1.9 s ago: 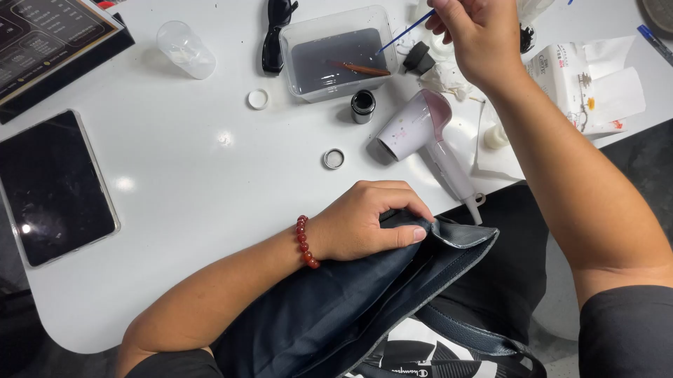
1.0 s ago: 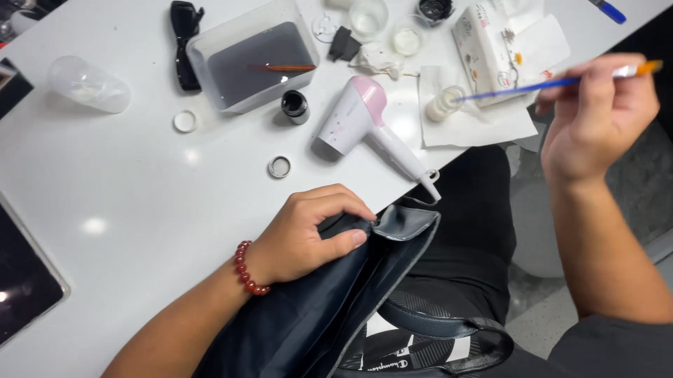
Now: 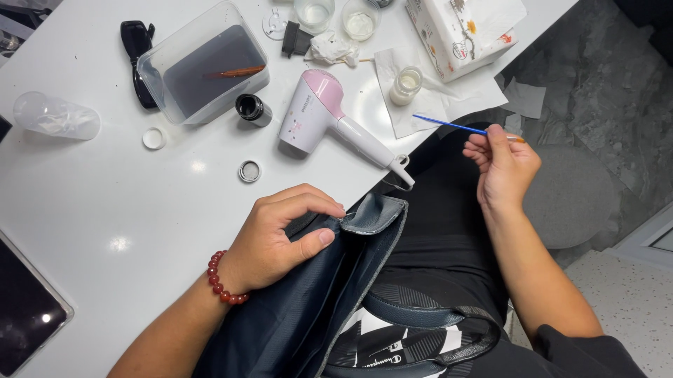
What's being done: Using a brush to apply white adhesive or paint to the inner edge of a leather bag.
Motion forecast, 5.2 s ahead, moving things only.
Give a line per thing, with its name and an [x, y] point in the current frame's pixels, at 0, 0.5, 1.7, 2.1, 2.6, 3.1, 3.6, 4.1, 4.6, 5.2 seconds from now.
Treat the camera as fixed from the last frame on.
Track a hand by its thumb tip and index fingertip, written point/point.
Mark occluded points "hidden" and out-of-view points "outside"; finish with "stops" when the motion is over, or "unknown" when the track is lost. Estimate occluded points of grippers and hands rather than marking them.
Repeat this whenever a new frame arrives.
blue-handled paintbrush: [470, 129] [496, 144] [470, 156] [485, 160] [442, 162] [452, 171] [436, 161] [449, 178] [439, 178] [436, 169]
right hand: [497, 127]/[488, 133] [522, 142]/[514, 152] [478, 168]/[478, 161] [498, 167]/[493, 164] [452, 170]/[449, 167] [464, 175]/[458, 182] [446, 161]/[443, 175] [459, 180]/[451, 197] [444, 186]/[447, 186] [441, 179]/[446, 181]

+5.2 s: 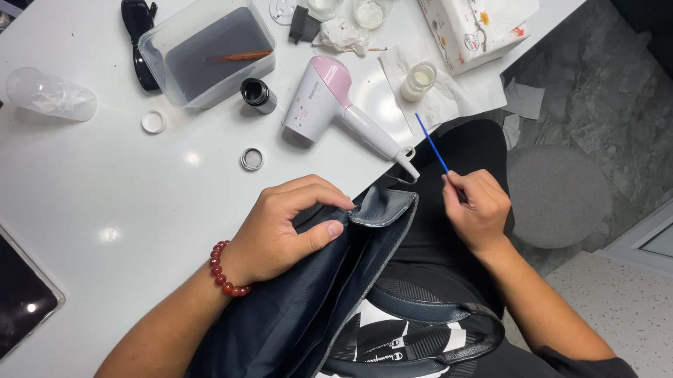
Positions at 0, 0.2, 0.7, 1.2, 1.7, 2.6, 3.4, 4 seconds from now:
blue-handled paintbrush: [443, 164] [443, 175] [485, 124] [450, 105] [460, 42] [499, 25] [418, 127] [394, 130]
left hand: [339, 226]/[347, 208] [337, 227]/[345, 210] [341, 226]/[347, 209] [338, 228]/[347, 209] [338, 235]/[345, 209] [336, 243]/[346, 209] [330, 227]/[334, 218] [327, 226]/[336, 222]
right hand: [447, 174]/[452, 176] [445, 183]/[450, 187] [503, 133]/[505, 131] [437, 108]/[437, 101] [446, 40]/[448, 54] [501, 7]/[489, 33] [430, 96]/[422, 135] [394, 100]/[397, 140]

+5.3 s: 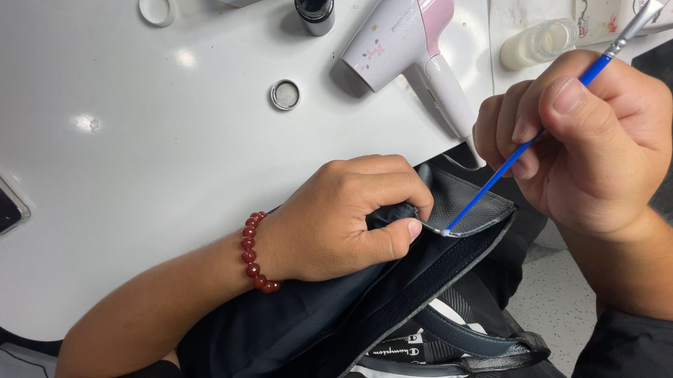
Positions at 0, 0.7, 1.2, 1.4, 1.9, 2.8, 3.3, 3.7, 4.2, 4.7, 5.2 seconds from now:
blue-handled paintbrush: [549, 125] [547, 129] [556, 160] [555, 163] [562, 169] [551, 175] [555, 181] [572, 189] [586, 185] [516, 115] [530, 100]
dark navy leather bag: [355, 297] [357, 298] [354, 298] [353, 298] [351, 299] [350, 298] [350, 296] [350, 297] [349, 296] [364, 286] [378, 275]
left hand: [410, 231]/[416, 222] [409, 231]/[417, 220] [408, 229]/[412, 223] [406, 230]/[414, 223] [404, 229]/[413, 219] [404, 231]/[414, 218] [405, 227]/[414, 217] [405, 229]/[412, 221] [406, 228]/[409, 221] [412, 235]/[417, 213] [415, 228]/[425, 203]
right hand: [569, 92]/[535, 141] [569, 94]/[542, 145] [599, 114]/[552, 141] [597, 128]/[544, 146] [592, 168]/[547, 163] [592, 142]/[538, 162] [564, 225]/[541, 171] [565, 209]/[556, 180] [601, 191]/[570, 181] [532, 70]/[510, 130] [528, 86]/[511, 135]

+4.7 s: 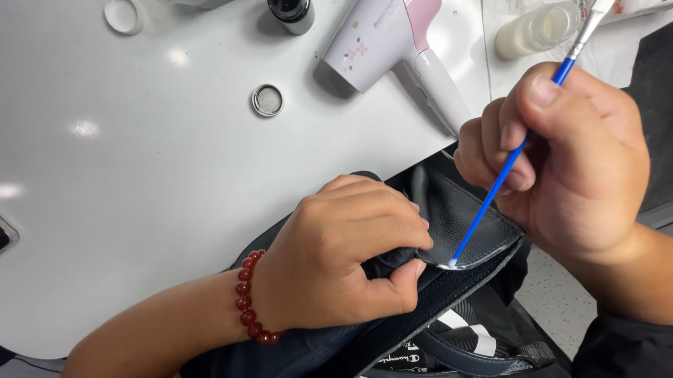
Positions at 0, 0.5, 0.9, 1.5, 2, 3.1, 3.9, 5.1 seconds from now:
blue-handled paintbrush: [531, 132] [547, 114] [552, 116] [554, 114] [552, 116] [558, 120] [556, 135] [560, 135]
dark navy leather bag: [363, 329] [378, 318] [374, 320] [370, 322] [370, 322] [367, 321] [367, 321] [360, 322]
left hand: [414, 267]/[419, 246] [417, 257]/[428, 233] [415, 258]/[424, 234] [413, 257]/[416, 239] [411, 256]/[421, 236] [409, 257]/[419, 238] [413, 252]/[417, 236] [405, 251]/[406, 238]
right hand: [550, 81]/[524, 148] [545, 98]/[524, 153] [544, 106]/[525, 159] [559, 94]/[537, 151] [546, 100]/[532, 156] [554, 109]/[535, 163] [557, 104]/[534, 155] [562, 98]/[545, 165]

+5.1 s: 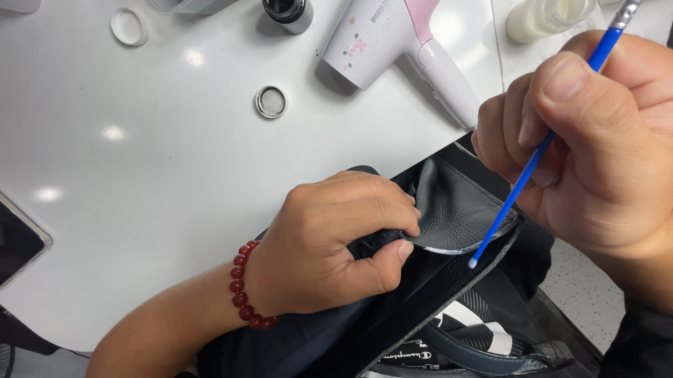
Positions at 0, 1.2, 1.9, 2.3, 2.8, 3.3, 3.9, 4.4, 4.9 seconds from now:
blue-handled paintbrush: [560, 118] [519, 105] [515, 104] [511, 106] [505, 104] [509, 101] [514, 101] [500, 103] [540, 95]
right hand: [558, 77]/[547, 151] [490, 75]/[489, 128] [489, 66]/[487, 126] [477, 76]/[474, 127] [478, 71]/[473, 128] [481, 67]/[482, 123] [482, 68]/[483, 126] [462, 75]/[472, 136] [515, 56]/[513, 124]

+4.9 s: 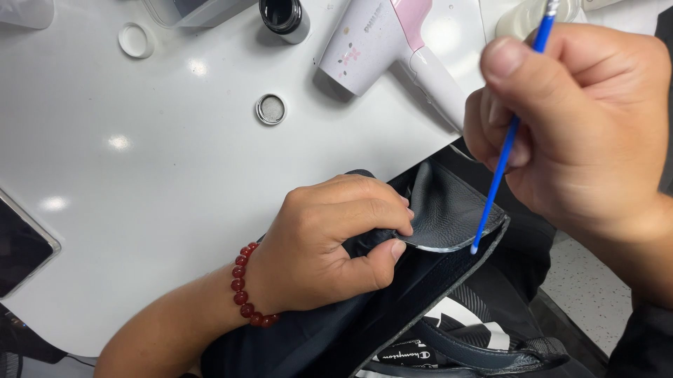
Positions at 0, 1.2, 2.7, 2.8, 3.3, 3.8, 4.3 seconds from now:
blue-handled paintbrush: [523, 97] outside outside outside [645, 223] [614, 311] [599, 324]
dark navy leather bag: [350, 316] [343, 326] [341, 336] [342, 336] [337, 332] [337, 326] [336, 325]
left hand: [395, 246]/[401, 230] [376, 251]/[384, 236] [386, 265]/[391, 248] [390, 263]/[390, 249] [391, 260]/[392, 249] [391, 257]/[386, 248] [389, 256]/[387, 248]
right hand: [497, 61]/[500, 124] outside/[623, 8] outside outside outside/[646, 197] [653, 346]/[630, 300] [625, 354]/[613, 315]

